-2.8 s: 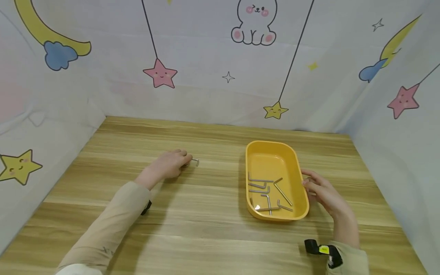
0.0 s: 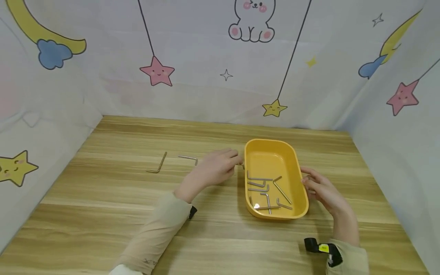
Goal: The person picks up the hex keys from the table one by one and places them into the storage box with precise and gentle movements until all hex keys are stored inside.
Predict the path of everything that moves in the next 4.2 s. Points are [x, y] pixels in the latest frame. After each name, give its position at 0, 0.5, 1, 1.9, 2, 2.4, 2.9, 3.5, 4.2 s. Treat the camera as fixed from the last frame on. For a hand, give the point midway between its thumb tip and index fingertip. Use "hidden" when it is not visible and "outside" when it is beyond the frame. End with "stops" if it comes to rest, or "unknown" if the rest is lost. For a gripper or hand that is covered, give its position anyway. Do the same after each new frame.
dark brass hex key: [240, 164] [253, 164] [261, 163] [269, 174] [269, 175] [267, 177] [260, 176] stops
left hand: [233, 164] [246, 162] [254, 163] [264, 169] [264, 170] [264, 172] [262, 172] [257, 176] [246, 178]

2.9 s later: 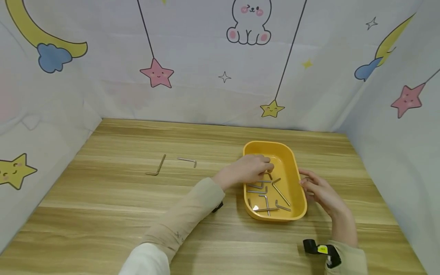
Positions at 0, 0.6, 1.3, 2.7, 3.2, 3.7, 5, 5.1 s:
left hand: [261, 171] [257, 176] [246, 178] [216, 167] [205, 167] [196, 161] [191, 160] [191, 160]

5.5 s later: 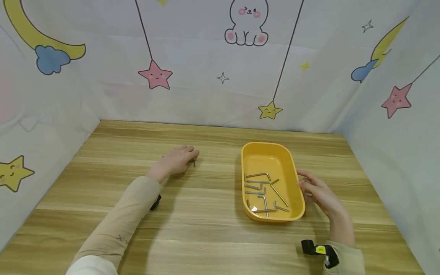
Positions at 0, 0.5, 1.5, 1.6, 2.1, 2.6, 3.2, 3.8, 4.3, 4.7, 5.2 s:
silver hex key: [192, 160] [191, 162] [203, 163] [206, 163] [221, 162] [239, 162] [258, 162] [263, 164] [263, 170] [256, 170] [256, 170]
left hand: [189, 161] [187, 161] [198, 162] [199, 162] [213, 161] [230, 160] [250, 160] [258, 163] [262, 165] [261, 164] [256, 164]

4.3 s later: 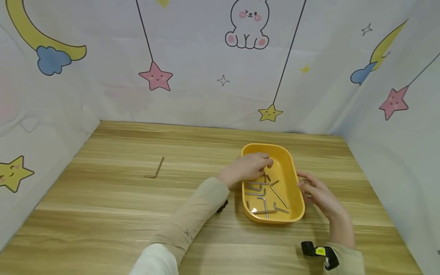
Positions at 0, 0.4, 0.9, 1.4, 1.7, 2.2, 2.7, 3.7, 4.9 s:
brass hex key: [159, 169] [159, 169] [159, 169] [159, 169] [159, 169] [159, 169] [159, 169] hidden [156, 160]
left hand: [261, 168] [260, 166] [255, 166] [241, 168] [232, 167] [217, 163] [201, 161] [168, 152] [158, 162]

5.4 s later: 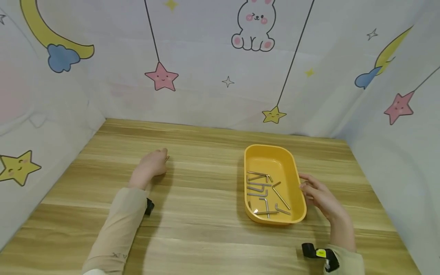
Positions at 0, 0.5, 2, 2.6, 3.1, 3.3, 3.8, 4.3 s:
brass hex key: [167, 159] [170, 160] [198, 156] [218, 155] [243, 156] [251, 156] [267, 159] [268, 164]
left hand: [163, 158] [166, 158] [192, 159] [211, 157] [235, 157] [243, 157] [257, 158] [260, 163]

